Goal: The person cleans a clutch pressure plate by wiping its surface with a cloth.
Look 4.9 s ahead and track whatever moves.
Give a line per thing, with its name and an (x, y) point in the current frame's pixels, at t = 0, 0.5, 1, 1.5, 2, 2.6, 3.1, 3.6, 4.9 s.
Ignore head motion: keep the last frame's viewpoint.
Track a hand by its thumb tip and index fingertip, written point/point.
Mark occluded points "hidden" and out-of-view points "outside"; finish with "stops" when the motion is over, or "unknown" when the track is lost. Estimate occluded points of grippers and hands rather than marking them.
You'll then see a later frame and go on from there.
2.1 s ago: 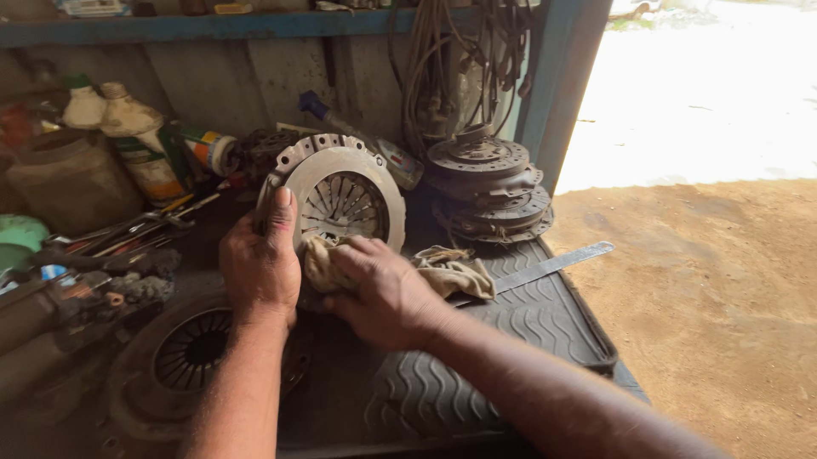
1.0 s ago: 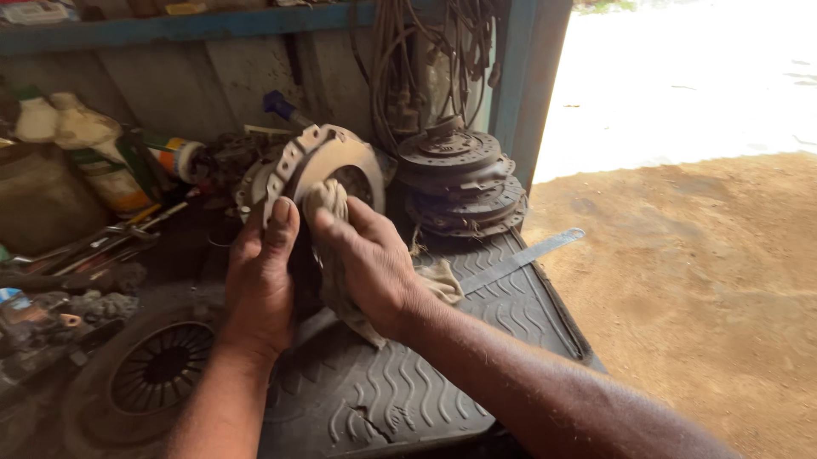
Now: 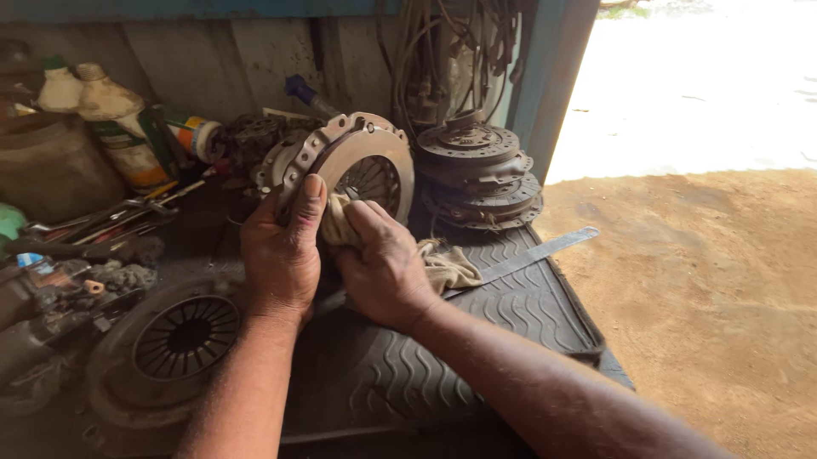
metal clutch pressure plate: (347, 200) (343, 202) (341, 207) (351, 199) (367, 193) (336, 186) (337, 196) (318, 205) (316, 206)
dirty beige cloth: (364, 245) (388, 255) (379, 260) (380, 253) (376, 253) (365, 268) (352, 253) (374, 262) (362, 265)
left hand: (313, 184)/(322, 176) (302, 185)/(311, 171) (304, 181)/(316, 178) (325, 173)/(333, 160) (355, 192)/(362, 164) (272, 176)/(286, 170) (268, 165)/(290, 170) (245, 170)/(270, 178) (240, 175)/(261, 173)
right hand: (350, 245)/(350, 229) (388, 246)/(378, 223) (351, 259)/(353, 246) (332, 286)/(345, 238) (374, 186)/(361, 173) (356, 257)/(343, 240) (325, 253)/(317, 223) (373, 269)/(357, 242) (352, 274)/(322, 249)

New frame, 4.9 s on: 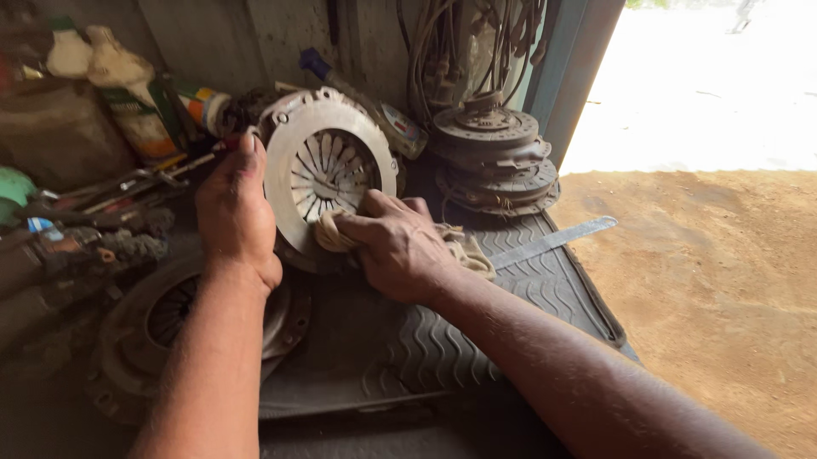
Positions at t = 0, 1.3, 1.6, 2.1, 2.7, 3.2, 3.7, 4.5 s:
dirty beige cloth: (370, 240) (359, 209) (353, 233) (367, 208) (365, 220) (351, 230) (397, 222) (351, 217)
left hand: (247, 139)/(269, 139) (312, 150)/(331, 128) (281, 145)/(309, 132) (281, 142)/(307, 136) (243, 139)/(283, 129) (249, 147)/(274, 128) (258, 140)/(302, 138) (269, 144)/(306, 140)
right hand: (360, 248)/(330, 221) (350, 157)/(329, 143) (342, 220)/(329, 210) (359, 203)/(356, 192) (373, 235)/(363, 224) (338, 240)/(338, 226) (418, 180)/(410, 154) (353, 238)/(348, 216)

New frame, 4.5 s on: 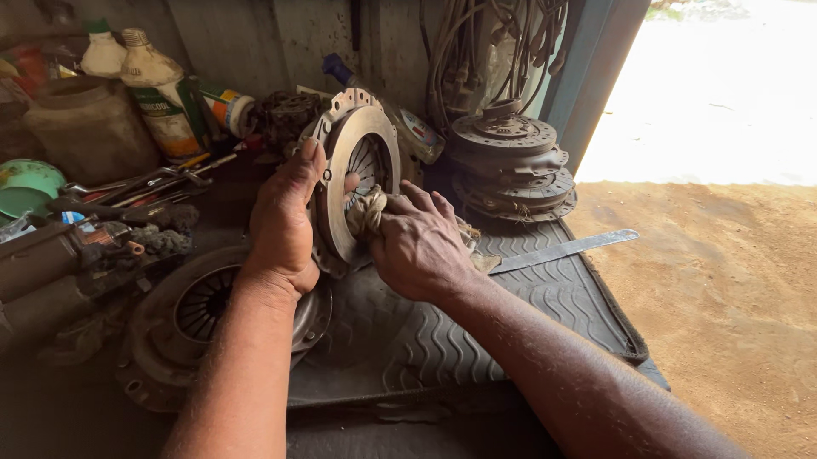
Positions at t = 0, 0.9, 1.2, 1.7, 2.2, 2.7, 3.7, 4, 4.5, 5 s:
metal clutch pressure plate: (352, 180) (341, 178) (349, 176) (352, 178) (393, 178) (361, 178) (361, 185) (351, 187) (364, 186) (362, 182)
dirty beige cloth: (377, 219) (369, 223) (389, 201) (393, 225) (397, 239) (357, 248) (372, 201) (377, 193) (390, 225) (388, 252)
left hand: (306, 147)/(338, 144) (280, 142)/(318, 132) (302, 137)/(332, 134) (317, 134)/(349, 123) (395, 176)/(398, 138) (298, 140)/(321, 147) (326, 144)/(332, 146) (329, 148)/(338, 145) (332, 147)/(340, 148) (342, 149)/(353, 136)
right hand: (378, 240)/(373, 219) (381, 246)/(362, 218) (385, 205)/(381, 192) (339, 281)/(357, 208) (406, 146)/(395, 135) (360, 222)/(355, 205) (333, 255)/(341, 206) (342, 257)/(360, 194) (340, 234)/(355, 208) (401, 153)/(370, 156)

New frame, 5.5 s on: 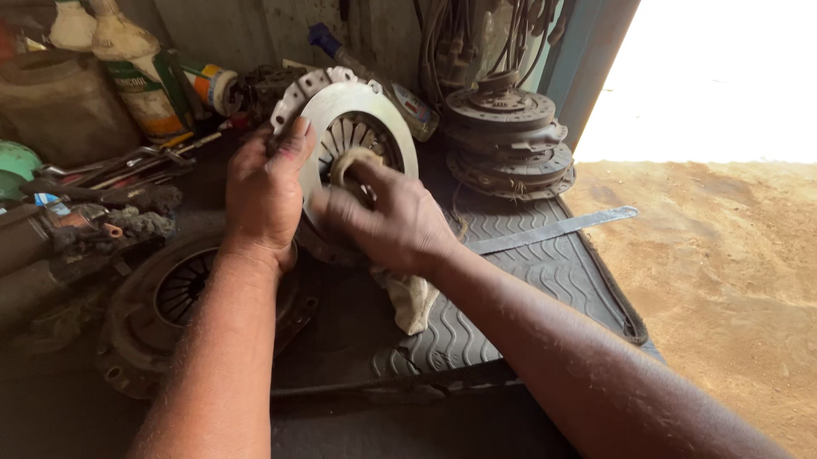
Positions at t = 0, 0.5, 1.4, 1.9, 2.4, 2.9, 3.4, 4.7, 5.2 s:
dirty beige cloth: (389, 242) (387, 241) (384, 252) (372, 241) (378, 252) (366, 246) (378, 263) (382, 241) (364, 271)
left hand: (297, 121)/(313, 122) (297, 120)/(312, 109) (293, 121)/(309, 116) (314, 122)/(330, 108) (291, 117)/(306, 108) (310, 123)/(323, 101) (304, 123)/(319, 109) (294, 121)/(303, 111) (277, 125)/(290, 116)
right hand: (316, 217)/(340, 176) (370, 201)/(340, 181) (363, 197)/(337, 166) (368, 156)/(359, 165) (352, 186)/(344, 164) (358, 167)/(348, 172) (356, 187)/(352, 165) (367, 168)/(357, 160) (352, 219)/(335, 200)

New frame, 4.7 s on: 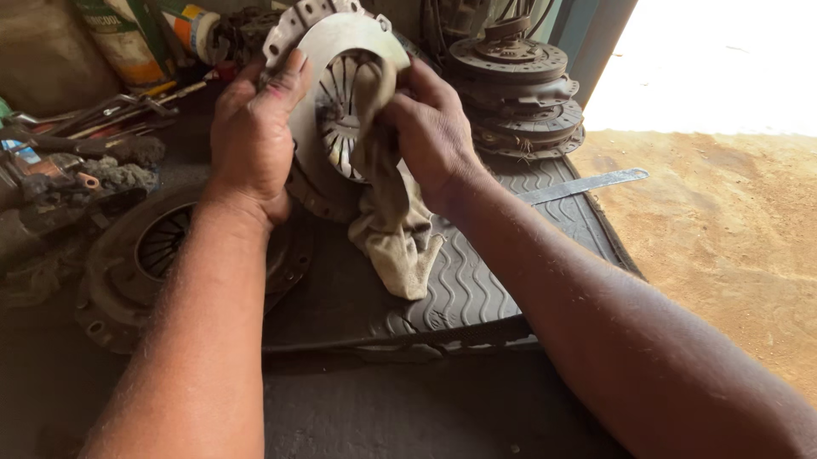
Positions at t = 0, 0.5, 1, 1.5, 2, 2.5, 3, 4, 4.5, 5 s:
metal clutch pressure plate: (342, 110) (339, 114) (342, 99) (361, 93) (353, 94) (355, 97) (356, 93) (354, 99) (356, 100) (364, 100)
dirty beige cloth: (387, 198) (368, 228) (362, 194) (372, 200) (375, 215) (375, 220) (382, 221) (445, 200) (442, 175) (460, 204)
left hand: (293, 58)/(303, 51) (274, 61)/(288, 57) (290, 69)/(310, 59) (341, 67)/(345, 39) (283, 57)/(308, 33) (285, 64)/(304, 37) (289, 54)/(310, 37) stops
right hand: (372, 117)/(362, 108) (355, 173)/(337, 152) (320, 186)/(347, 126) (351, 73)/(365, 66) (376, 162)/(357, 138) (352, 166)/(365, 147) (367, 125)/(384, 143) (467, 78)/(464, 75) (464, 87)/(472, 48) (462, 82)/(466, 76)

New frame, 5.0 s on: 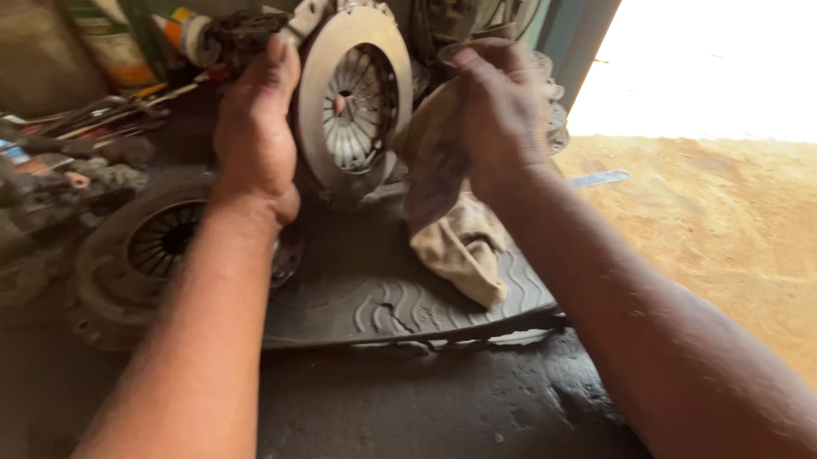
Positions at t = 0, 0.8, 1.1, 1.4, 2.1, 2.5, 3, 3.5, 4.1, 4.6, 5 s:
metal clutch pressure plate: (350, 99) (327, 95) (336, 88) (335, 93) (348, 92) (346, 91) (357, 100) (357, 96) (338, 100) (317, 100) (316, 99)
dirty beige cloth: (447, 204) (406, 175) (423, 191) (415, 184) (429, 187) (435, 196) (457, 202) (447, 207) (409, 191) (401, 190) (392, 189)
left hand: (273, 50)/(299, 34) (238, 44)/(264, 28) (248, 45)/(268, 33) (256, 47)/(285, 30) (292, 41)/(317, 28) (277, 45)/(316, 39) (307, 49)/(341, 50) (290, 61)/(325, 54) (258, 48)/(284, 46) (224, 51)/(266, 42) (227, 56)/(255, 49)
right hand: (448, 82)/(452, 77) (348, 187)/(324, 129) (340, 181)/(332, 100) (371, 192)/(341, 125) (340, 137)/(366, 59) (331, 197)/(333, 128) (310, 122)/(354, 79) (326, 166)/(341, 101) (344, 190)/(333, 122) (328, 206)/(313, 131) (355, 201)/(333, 134)

